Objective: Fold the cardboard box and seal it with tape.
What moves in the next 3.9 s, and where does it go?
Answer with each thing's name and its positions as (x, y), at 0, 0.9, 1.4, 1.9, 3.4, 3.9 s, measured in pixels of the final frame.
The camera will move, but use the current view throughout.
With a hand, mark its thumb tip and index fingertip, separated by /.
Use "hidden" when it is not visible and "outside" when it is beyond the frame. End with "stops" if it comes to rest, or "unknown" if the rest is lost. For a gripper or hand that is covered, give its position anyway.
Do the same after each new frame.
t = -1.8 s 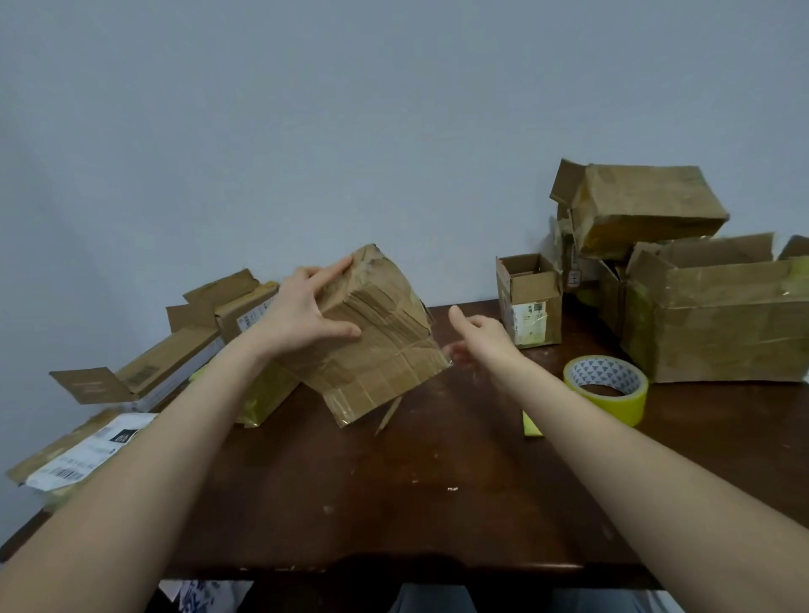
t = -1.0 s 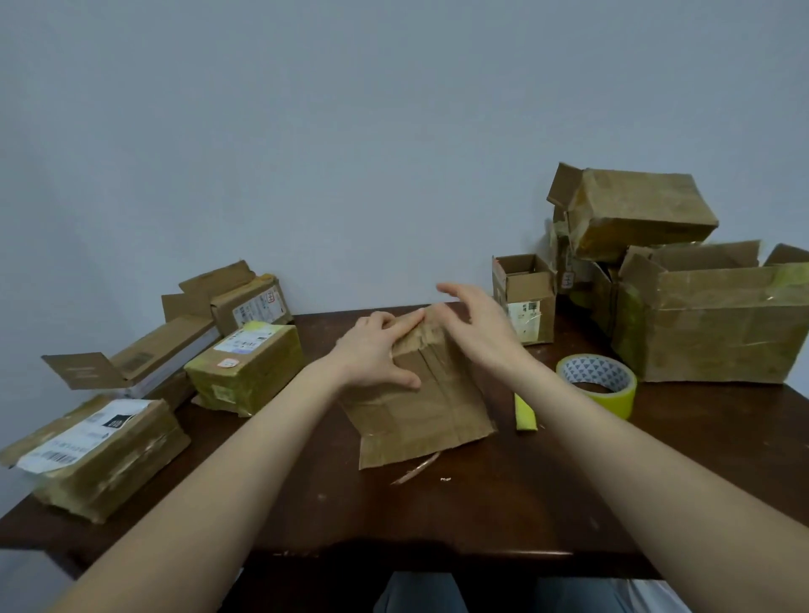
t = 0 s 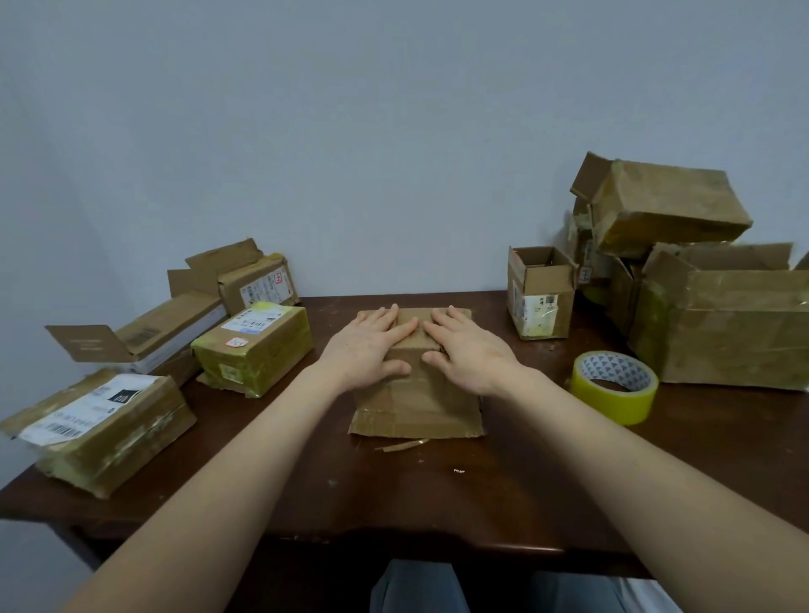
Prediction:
yellow tape roll: (613, 387) (613, 387) (613, 396) (575, 325) (432, 278) (426, 299)
left hand: (413, 364)/(417, 311) (437, 353)/(435, 289) (530, 341)/(539, 301) (554, 311)/(534, 256) (324, 272)/(330, 284) (333, 317)/(337, 327)
right hand: (422, 348)/(423, 312) (474, 326)/(464, 289) (586, 359)/(584, 331) (570, 325)/(564, 314) (403, 257)/(417, 244) (398, 278)/(401, 259)

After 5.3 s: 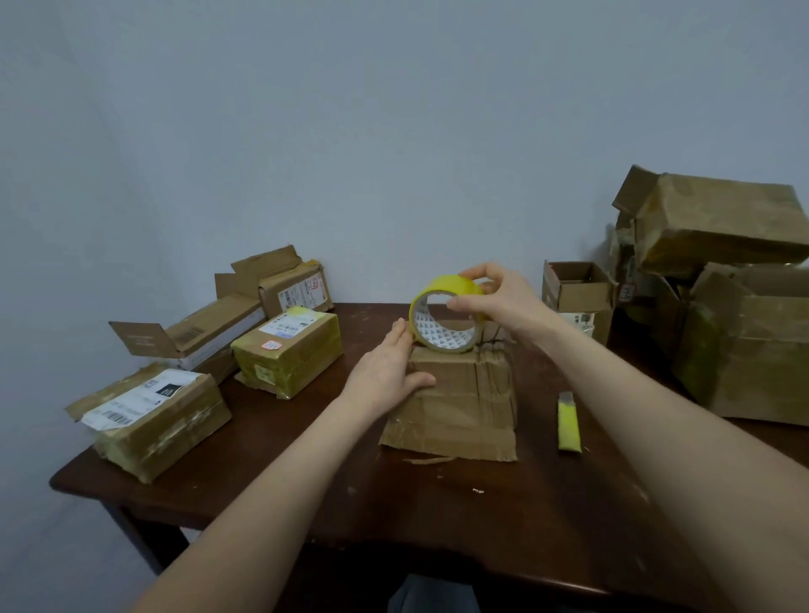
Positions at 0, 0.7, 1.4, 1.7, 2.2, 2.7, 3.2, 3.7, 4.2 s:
brown cardboard box with shipping label: (453, 394) (457, 387) (444, 391) (421, 389) (420, 386) (419, 385) (415, 382) stops
yellow tape roll: (447, 313) (498, 312) (482, 310) (445, 312) (513, 340) (509, 356) (509, 358) (524, 372) (524, 381)
left hand: (438, 373)/(415, 315) (467, 379)/(442, 314) (458, 386)/(448, 320) (430, 380)/(422, 322) (424, 372)/(421, 321) (391, 332)/(382, 323) (474, 358)/(469, 313) (463, 357)/(464, 319) (482, 351)/(491, 316)
right hand: (444, 305)/(455, 282) (476, 282)/(490, 266) (480, 294)/(486, 288) (451, 305)/(461, 283) (500, 315)/(505, 301) (510, 335)/(510, 310) (513, 352)/(522, 332) (520, 364)/(523, 333) (552, 395)/(570, 365)

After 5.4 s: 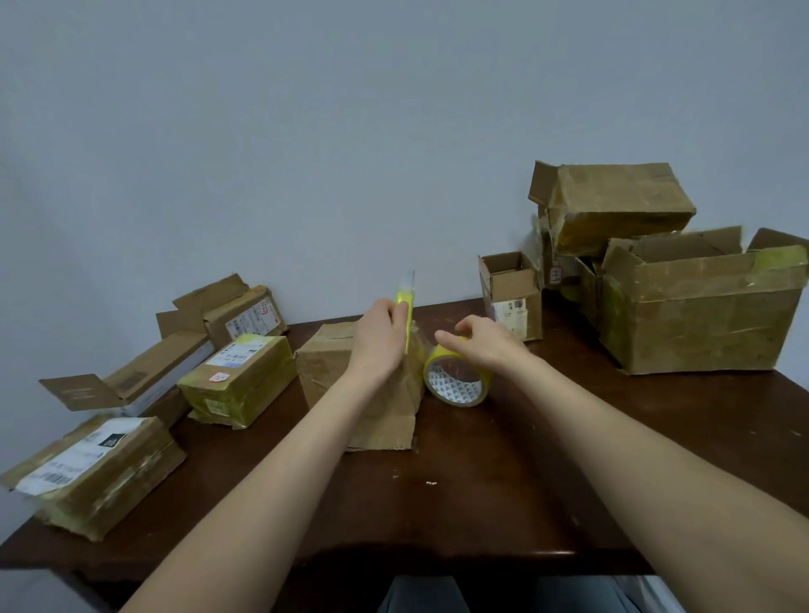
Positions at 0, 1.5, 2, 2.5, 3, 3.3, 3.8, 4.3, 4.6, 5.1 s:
yellow tape roll: (456, 374) (484, 371) (480, 368) (478, 369) (477, 373) (480, 371) (487, 378) (492, 384) (511, 363) (573, 355)
yellow utility knife: (404, 308) (413, 325) (418, 347) (418, 353) (422, 358) (422, 357) (421, 361) (413, 365) (453, 371) (503, 423)
left hand: (399, 299)/(401, 321) (412, 328)/(411, 338) (419, 341)/(418, 335) (420, 347)/(416, 347) (422, 348)/(420, 353) (422, 350)/(421, 352) (417, 355)/(416, 359) (406, 366)/(402, 371) (450, 374)/(447, 370) (543, 314)/(539, 295)
right hand: (433, 333)/(457, 332) (458, 333)/(459, 341) (463, 336)/(460, 342) (459, 336)/(458, 342) (458, 340)/(455, 344) (459, 337)/(459, 343) (465, 334)/(464, 339) (476, 332)/(473, 342) (504, 312)/(500, 316) (573, 303)/(565, 308)

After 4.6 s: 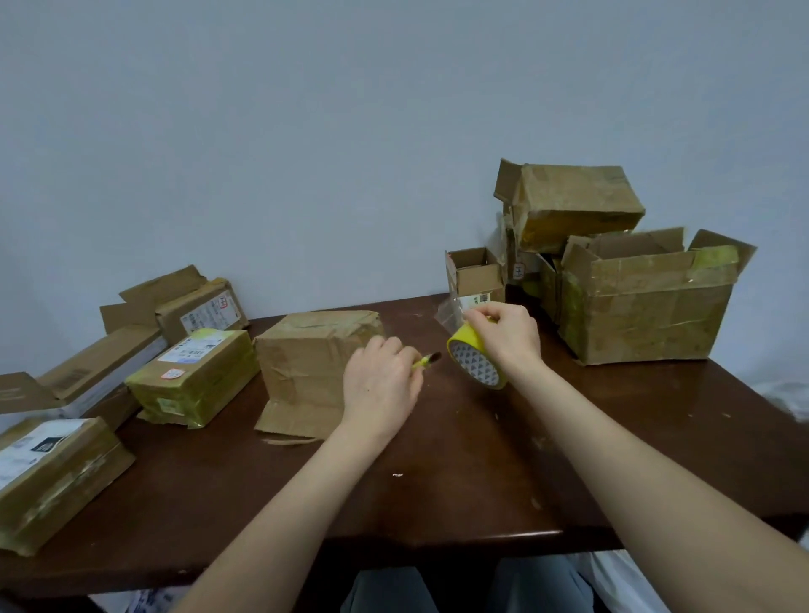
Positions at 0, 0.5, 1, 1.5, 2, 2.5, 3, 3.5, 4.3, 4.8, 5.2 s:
brown cardboard box with shipping label: (316, 373) (316, 373) (316, 373) (316, 373) (316, 373) (316, 373) (316, 373) (311, 377) (333, 374) stops
yellow tape roll: (477, 355) (529, 349) (536, 351) (517, 340) (517, 337) (543, 362) (565, 370) stops
yellow utility knife: (421, 363) (469, 414) (469, 414) (469, 414) (469, 414) (500, 393) (430, 372) stops
left hand: (418, 366)/(415, 362) (508, 306)/(504, 288) (535, 309)/(528, 313) (506, 299)/(504, 301) (472, 319)/(456, 324) (503, 388)/(483, 376) (292, 286)/(300, 276) (296, 328)/(283, 344) (330, 325)/(296, 338) (318, 328)/(289, 331) (311, 336)/(306, 351)
right hand: (470, 305)/(467, 309) (536, 297)/(528, 302) (545, 302)/(537, 309) (513, 316)/(534, 273) (506, 322)/(506, 287) (537, 361)/(528, 330) (348, 300)/(363, 289) (338, 333)/(376, 310) (334, 325)/(375, 326) (343, 324)/(391, 305) (359, 323)/(380, 336)

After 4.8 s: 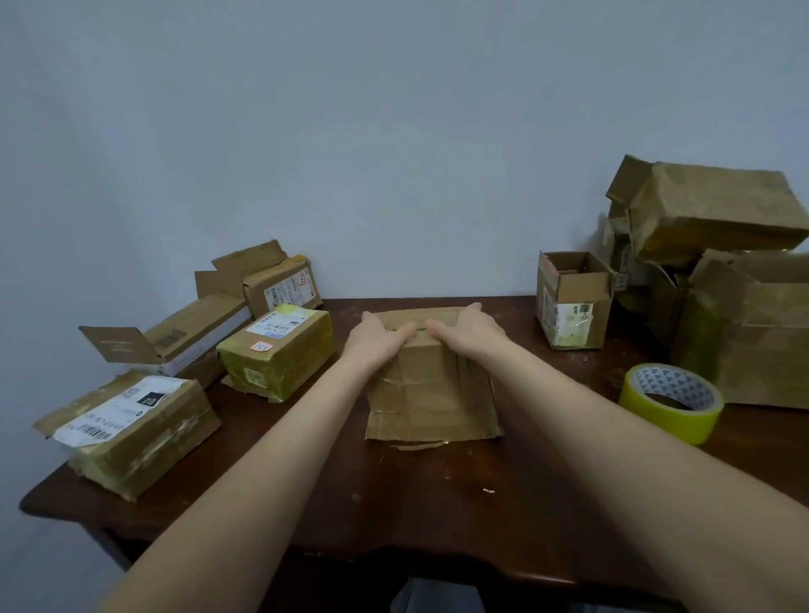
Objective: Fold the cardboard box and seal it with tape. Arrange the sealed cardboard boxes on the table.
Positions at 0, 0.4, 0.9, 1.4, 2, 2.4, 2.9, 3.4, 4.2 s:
brown cardboard box with shipping label: (430, 374) (430, 373) (422, 317) (425, 331) (416, 336) (418, 328) (422, 326) (433, 322) (389, 278)
left hand: (406, 320)/(372, 319) (398, 327)/(388, 341) (385, 300)/(367, 281) (384, 346)/(362, 304) (413, 342)/(402, 306) (393, 346)/(394, 343) (396, 315)/(374, 309) (358, 284)/(367, 304) (345, 249)/(363, 267)
right hand: (433, 319)/(482, 304) (451, 321)/(467, 336) (459, 293)/(470, 304) (461, 353)/(476, 329) (478, 297)/(479, 306) (486, 311)/(483, 310) (497, 290)/(490, 306) (512, 286)/(507, 300) (414, 293)/(430, 279)

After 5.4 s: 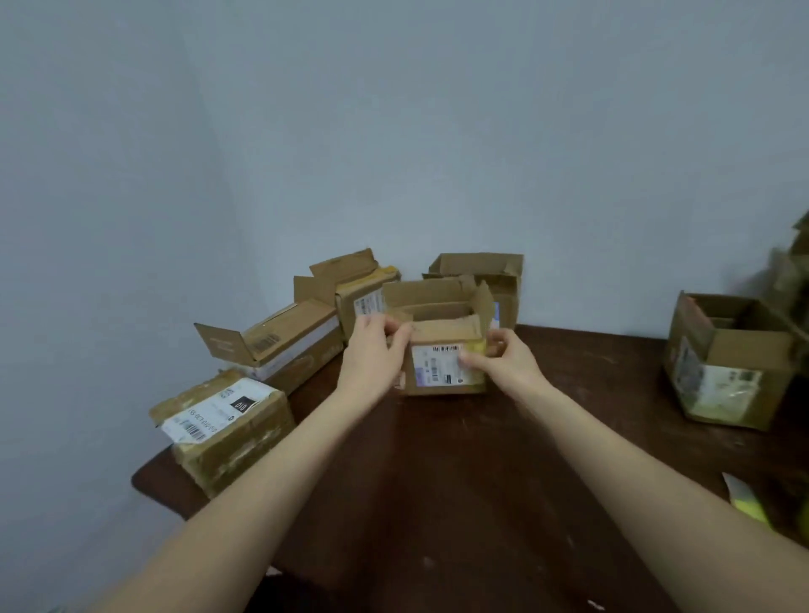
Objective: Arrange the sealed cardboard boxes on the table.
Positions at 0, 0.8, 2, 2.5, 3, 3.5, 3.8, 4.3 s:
small box with yellow tape and red sticker: (439, 344) (447, 364) (462, 335) (450, 326) (443, 325) stops
small box with black-and-white 010 label: (224, 430) (224, 430) (224, 430) (224, 430) (224, 430) (360, 389) (453, 388) (460, 383)
left hand: (408, 323)/(402, 332) (425, 364)/(434, 354) (399, 307)/(413, 320) (388, 300)/(393, 306) (185, 386)/(142, 376) (326, 383)/(306, 350) (422, 378)/(416, 373) (465, 334)/(424, 354)
right hand: (457, 355)/(480, 335) (499, 342)/(496, 351) (485, 356)/(500, 331) (476, 343)/(503, 341) (246, 401)/(291, 368) (389, 380)/(401, 358) (521, 370)/(510, 369) (502, 339)/(497, 352)

